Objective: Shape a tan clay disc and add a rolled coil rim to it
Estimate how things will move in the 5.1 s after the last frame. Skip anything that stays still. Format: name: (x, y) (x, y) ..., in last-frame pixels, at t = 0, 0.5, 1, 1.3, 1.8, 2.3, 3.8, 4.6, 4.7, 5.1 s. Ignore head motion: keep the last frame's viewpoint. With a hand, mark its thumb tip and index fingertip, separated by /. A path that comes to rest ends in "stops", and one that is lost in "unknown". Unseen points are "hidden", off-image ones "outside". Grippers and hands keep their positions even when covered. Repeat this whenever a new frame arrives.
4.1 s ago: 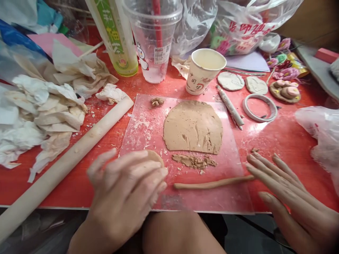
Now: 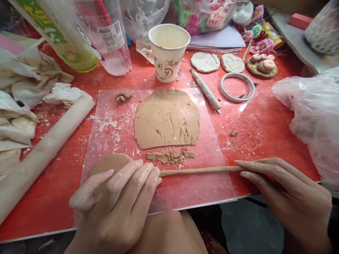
rolled tan clay coil: (197, 170) (197, 170) (184, 175) (183, 176) (184, 176) (185, 175) (195, 171) (155, 159) (129, 153) (113, 157)
left hand: (139, 185)/(155, 176) (156, 186)/(168, 173) (158, 192)/(170, 176) (166, 189)/(172, 172) (162, 189)/(169, 171) (159, 188)/(168, 166) (168, 185)/(170, 169) (95, 180)/(96, 164) (75, 179)/(70, 166) (71, 179)/(74, 172)
right hand: (244, 174)/(239, 165) (232, 176)/(227, 156) (199, 175)/(190, 170) (201, 178)/(192, 170) (202, 176)/(193, 169) (202, 176)/(195, 170) (226, 173)/(222, 156) (202, 170)/(195, 160) (171, 165)/(160, 157) (144, 166)/(136, 161)

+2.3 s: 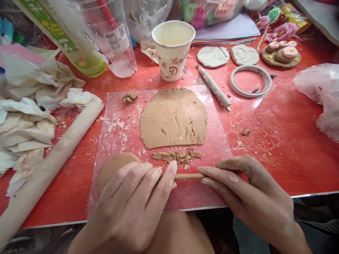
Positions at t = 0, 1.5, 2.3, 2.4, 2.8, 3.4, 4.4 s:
rolled tan clay coil: (191, 176) (202, 172) (159, 159) (134, 153) (120, 156) stops
left hand: (165, 187)/(173, 166) (173, 185)/(175, 169) (103, 178)/(103, 163) (86, 176)/(81, 164) (83, 176)/(86, 169) (95, 180)/(97, 174) (81, 193)/(83, 191)
right hand: (209, 177)/(202, 170) (237, 175)/(231, 157) (208, 171)/(200, 161) (175, 166)/(163, 157) (149, 165)/(141, 160) (149, 176)/(138, 163) (142, 198)/(141, 165)

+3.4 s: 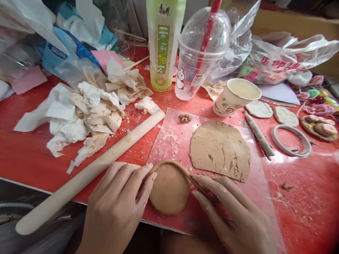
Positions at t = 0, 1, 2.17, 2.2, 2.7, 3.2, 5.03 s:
round tan clay disc: (169, 188) (169, 188) (169, 188) (169, 188) (169, 188) (169, 188) (194, 207)
rolled tan clay coil: (175, 163) (175, 163) (174, 164) (174, 164) (174, 164) (178, 165) (204, 206)
left hand: (153, 178)/(153, 173) (138, 185)/(139, 185) (143, 201)/(146, 177) (145, 202)/(147, 177) (154, 180)/(160, 154) (159, 183)/(170, 159) (202, 188)/(208, 176)
right hand: (201, 193)/(194, 178) (194, 213)/(193, 180) (209, 220)/(199, 187) (211, 218)/(202, 185) (202, 208)/(192, 174) (196, 201)/(192, 169) (263, 202)/(292, 162)

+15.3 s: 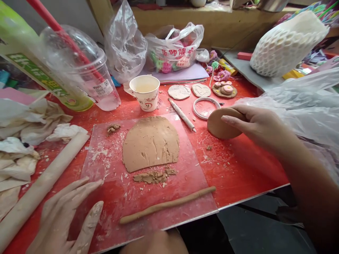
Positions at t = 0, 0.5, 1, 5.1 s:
round tan clay disc: (227, 123) (219, 125) stops
rolled tan clay coil: (168, 204) (168, 204) (167, 204) (161, 215)
left hand: (96, 206)/(98, 183) (121, 221)/(126, 208) (121, 218)/(125, 208) unknown
right hand: (224, 116)/(220, 113) (218, 196)/(207, 176) (215, 193)/(205, 182) outside/(215, 201)

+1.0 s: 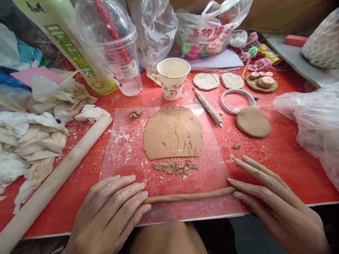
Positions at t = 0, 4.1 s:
rolled tan clay coil: (190, 197) (181, 206)
right hand: (240, 195)/(230, 181) outside/(244, 204)

